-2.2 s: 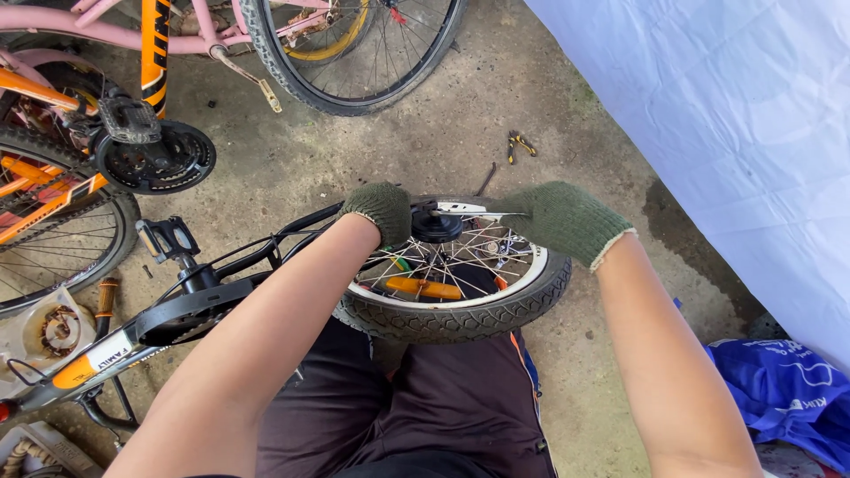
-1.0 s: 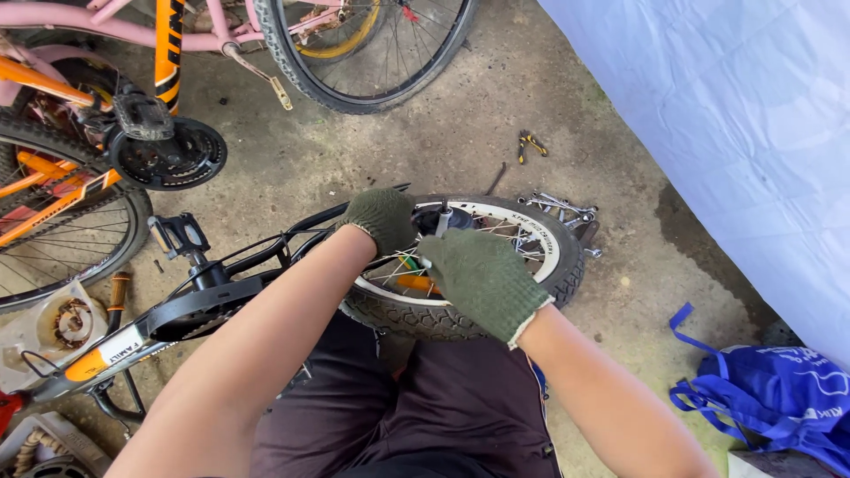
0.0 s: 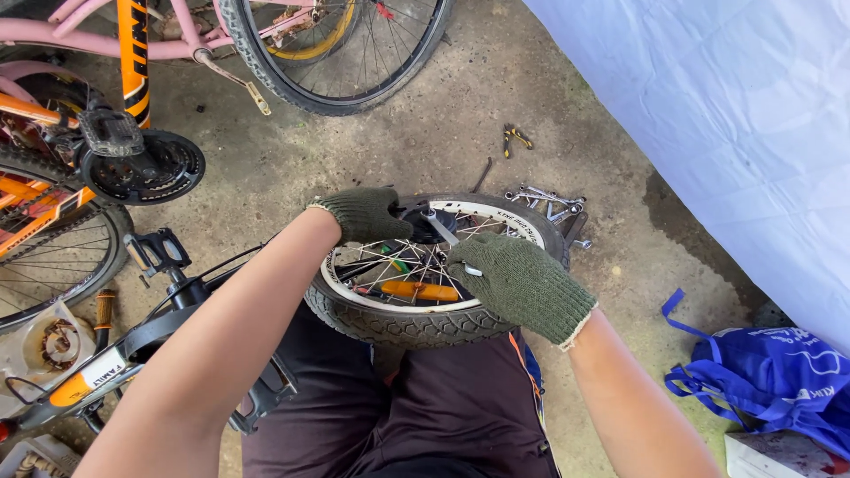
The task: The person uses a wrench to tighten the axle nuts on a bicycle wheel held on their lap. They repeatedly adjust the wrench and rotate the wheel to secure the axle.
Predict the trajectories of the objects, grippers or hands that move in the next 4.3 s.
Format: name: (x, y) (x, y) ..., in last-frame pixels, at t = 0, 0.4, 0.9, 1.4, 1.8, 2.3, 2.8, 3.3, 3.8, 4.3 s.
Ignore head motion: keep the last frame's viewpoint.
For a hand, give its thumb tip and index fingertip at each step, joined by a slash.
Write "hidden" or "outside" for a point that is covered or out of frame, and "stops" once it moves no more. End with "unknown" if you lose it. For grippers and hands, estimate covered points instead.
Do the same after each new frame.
silver combination wrench: (452, 240) (448, 239) (453, 239) (456, 235) (454, 235) (456, 234) (452, 236) (450, 235) (454, 234) (433, 232)
left hand: (413, 235)/(390, 216) (423, 233)/(377, 232) (418, 235)/(393, 198) (404, 243)/(400, 206) stops
right hand: (446, 274)/(441, 251) (450, 275)/(440, 249) (449, 274)/(441, 253) (471, 271)/(456, 258) (452, 269)/(449, 246) (459, 265)/(457, 247) (447, 265)/(449, 249) (460, 260)/(461, 243) (461, 244)/(477, 249) (421, 257)/(436, 250)

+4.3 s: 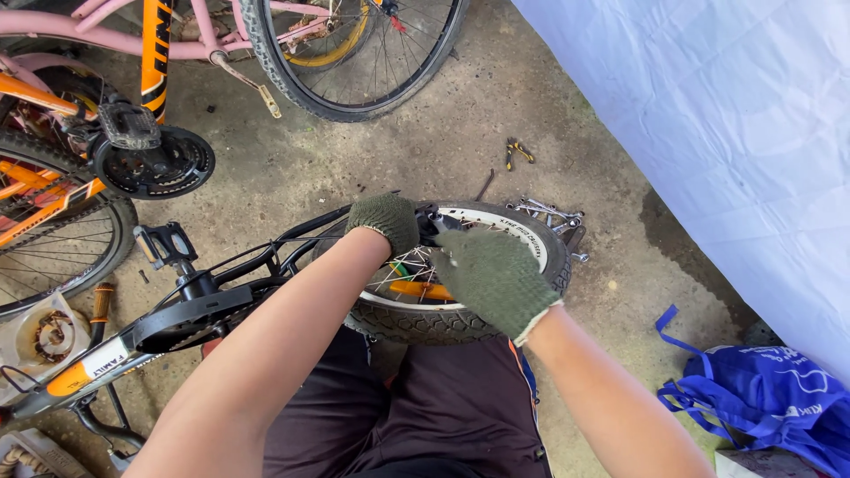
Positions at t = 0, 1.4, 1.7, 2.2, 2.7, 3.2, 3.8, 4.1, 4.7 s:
silver combination wrench: (445, 232) (466, 227) (462, 223) (484, 222) (484, 211) (475, 226) (458, 228) (464, 228) (452, 172)
pliers with reddish handles: hidden hidden hidden hidden hidden hidden hidden (419, 207) (403, 184)
right hand: (433, 256)/(446, 251) (469, 233)/(498, 238) (467, 217)/(502, 226) (519, 228)/(509, 216) (512, 207)/(505, 193) (514, 234)/(493, 216) (493, 247)/(479, 226) (487, 245)/(477, 220) (478, 199)/(472, 181)

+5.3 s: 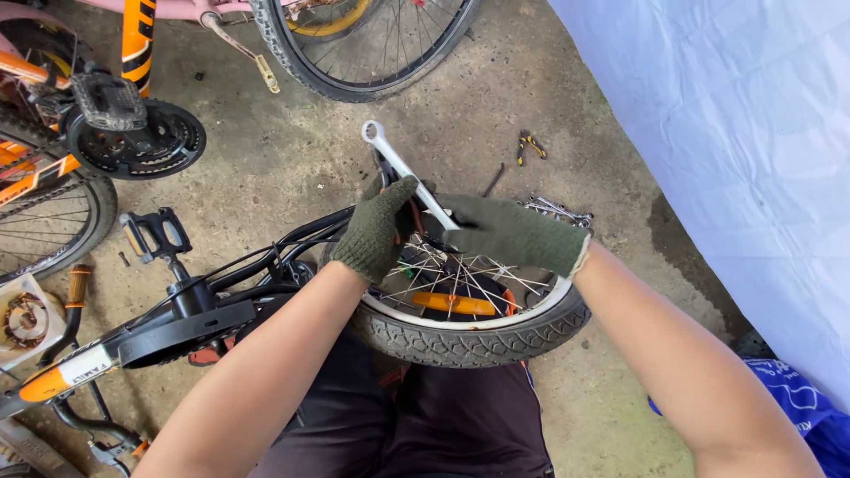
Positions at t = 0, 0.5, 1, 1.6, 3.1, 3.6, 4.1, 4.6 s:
silver combination wrench: (413, 183) (416, 206) (417, 209) (418, 205) (417, 208) stops
left hand: (409, 179)/(408, 176) (419, 194)/(411, 188) (417, 199)/(417, 207) (419, 201)/(420, 208) (434, 205)/(427, 208) (423, 206)/(422, 207) stops
right hand: (458, 233)/(439, 203) (464, 221)/(453, 213) (457, 225)/(457, 216) (458, 208)/(451, 203) (452, 214)/(455, 202) (456, 228)/(456, 216) (456, 227)/(457, 219) (455, 228)/(444, 182)

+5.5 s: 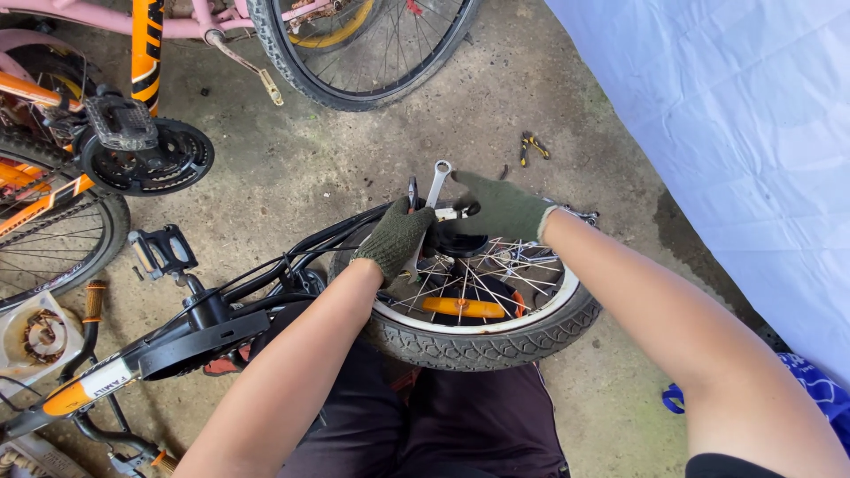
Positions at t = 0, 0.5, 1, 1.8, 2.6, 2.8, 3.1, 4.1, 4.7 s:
silver combination wrench: (425, 218) (426, 218) (425, 218) (426, 222) (426, 220) (428, 220) (427, 219) (429, 218) (437, 181)
pliers with reddish handles: (412, 199) (413, 198) (412, 199) (413, 201) (413, 201) (415, 201) (414, 199) (416, 200) (426, 181)
left hand: (431, 212)/(430, 215) (430, 214)/(428, 214) (434, 213)/(429, 214) (432, 216)/(430, 216) (435, 215)/(432, 217) (437, 215)/(433, 216) (438, 214)/(432, 213) (433, 213)/(430, 213) (450, 205)/(437, 184)
right hand: (461, 230)/(452, 172) (461, 233)/(457, 184) (450, 231)/(453, 182) (460, 236)/(453, 194) (457, 233)/(451, 189) (457, 234)/(452, 198) (459, 234)/(452, 192) (459, 233)/(452, 192) (463, 220)/(461, 190)

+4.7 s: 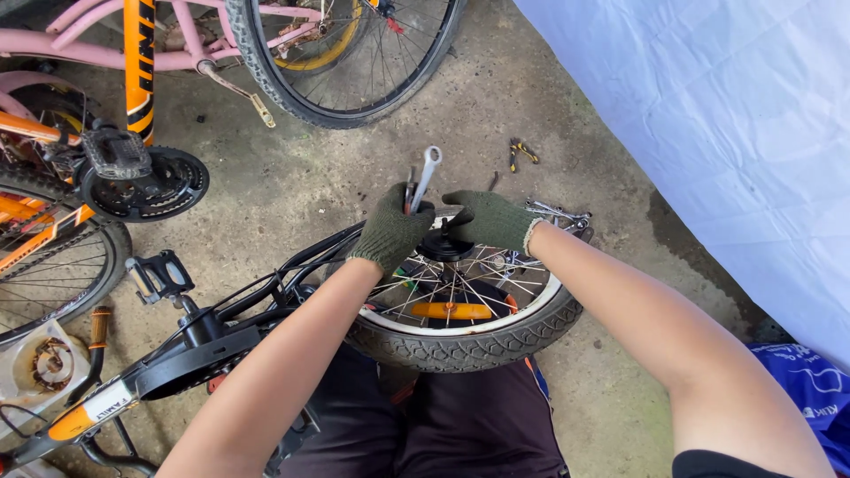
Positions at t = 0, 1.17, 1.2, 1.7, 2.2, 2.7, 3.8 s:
silver combination wrench: (420, 194) (445, 196) (444, 197) (444, 193) (412, 163) (429, 149) (587, 235)
pliers with reddish handles: (409, 195) (436, 197) (435, 198) (434, 196) (399, 173) (413, 160) (432, 231)
left hand: (434, 217)/(420, 197) (447, 220)/(439, 198) (446, 220)/(439, 198) (449, 217)/(439, 199) (424, 165)/(426, 181) (430, 153)/(432, 148) (438, 252)/(439, 247)
right hand: (450, 231)/(447, 201) (449, 236)/(448, 198) (449, 236)/(448, 198) (451, 225)/(446, 199) (422, 246)/(430, 183) (459, 215)/(449, 168) (555, 213)/(540, 223)

